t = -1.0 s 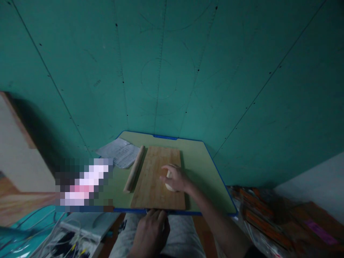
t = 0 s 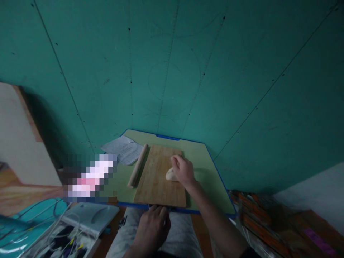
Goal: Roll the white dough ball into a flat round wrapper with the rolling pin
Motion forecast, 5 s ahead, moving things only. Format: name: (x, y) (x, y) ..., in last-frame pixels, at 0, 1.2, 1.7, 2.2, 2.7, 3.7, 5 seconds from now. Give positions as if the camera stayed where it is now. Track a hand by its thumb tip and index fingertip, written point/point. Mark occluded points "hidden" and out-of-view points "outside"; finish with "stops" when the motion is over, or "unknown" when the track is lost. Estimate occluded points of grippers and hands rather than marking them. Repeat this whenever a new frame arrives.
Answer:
white dough ball: (171, 175) (170, 164) (172, 159) (176, 172) (171, 180) (172, 176) (170, 160)
right hand: (169, 160)/(167, 163) (167, 143)/(164, 145) (167, 158)/(165, 156) (171, 159)/(171, 161) (163, 163)/(162, 166) (166, 180)/(164, 171) (166, 142)/(164, 148)

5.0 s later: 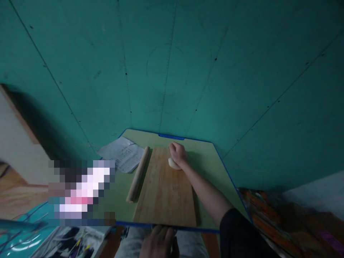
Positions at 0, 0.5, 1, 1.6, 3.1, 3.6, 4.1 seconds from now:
white dough ball: (175, 164) (185, 191) (168, 176) (179, 184) (172, 159) (184, 168) (178, 177)
right hand: (170, 144)/(168, 150) (165, 168)/(177, 179) (163, 184)/(162, 173) (167, 169)/(172, 174) (170, 142)/(169, 144) (176, 159)/(174, 159) (173, 164)/(168, 162)

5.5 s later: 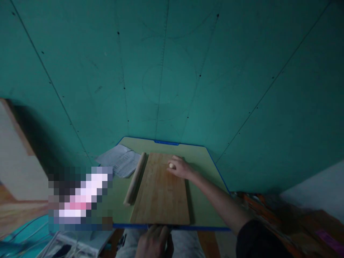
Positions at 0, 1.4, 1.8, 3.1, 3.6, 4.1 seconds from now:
white dough ball: (173, 166) (169, 162) (173, 168) (169, 179) (166, 167) (165, 167)
right hand: (167, 170)/(169, 168) (162, 152)/(162, 154) (166, 170)/(167, 166) (152, 176)/(158, 168) (163, 147)/(160, 150) (164, 172)/(159, 164)

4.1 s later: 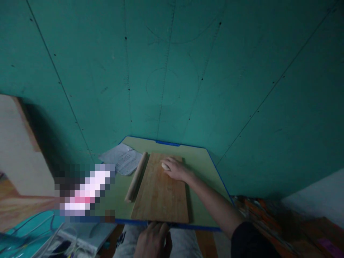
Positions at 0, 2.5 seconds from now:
white dough ball: (166, 166) (170, 175)
right hand: (165, 171)/(160, 164) (167, 167)/(169, 165)

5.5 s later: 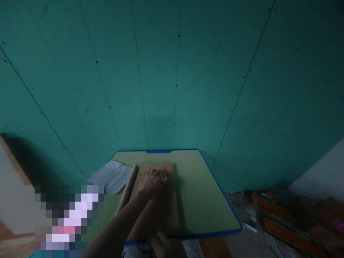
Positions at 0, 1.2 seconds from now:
left hand: (164, 182)/(166, 178) (154, 180)/(162, 177)
right hand: (151, 252)/(147, 247) outside/(142, 253)

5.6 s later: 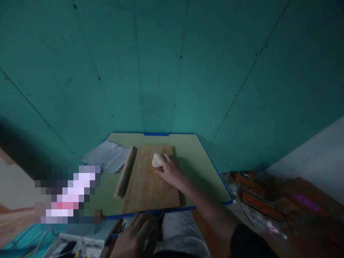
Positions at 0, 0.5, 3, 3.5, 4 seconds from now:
white dough ball: (158, 161) (161, 157) (163, 160) (164, 171) (167, 170)
left hand: (152, 233)/(160, 226) (160, 224)/(168, 218) unknown
right hand: (157, 170)/(157, 160) (163, 159)/(160, 156) (157, 167)/(159, 156) (162, 165)/(158, 162) (160, 175)/(157, 165)

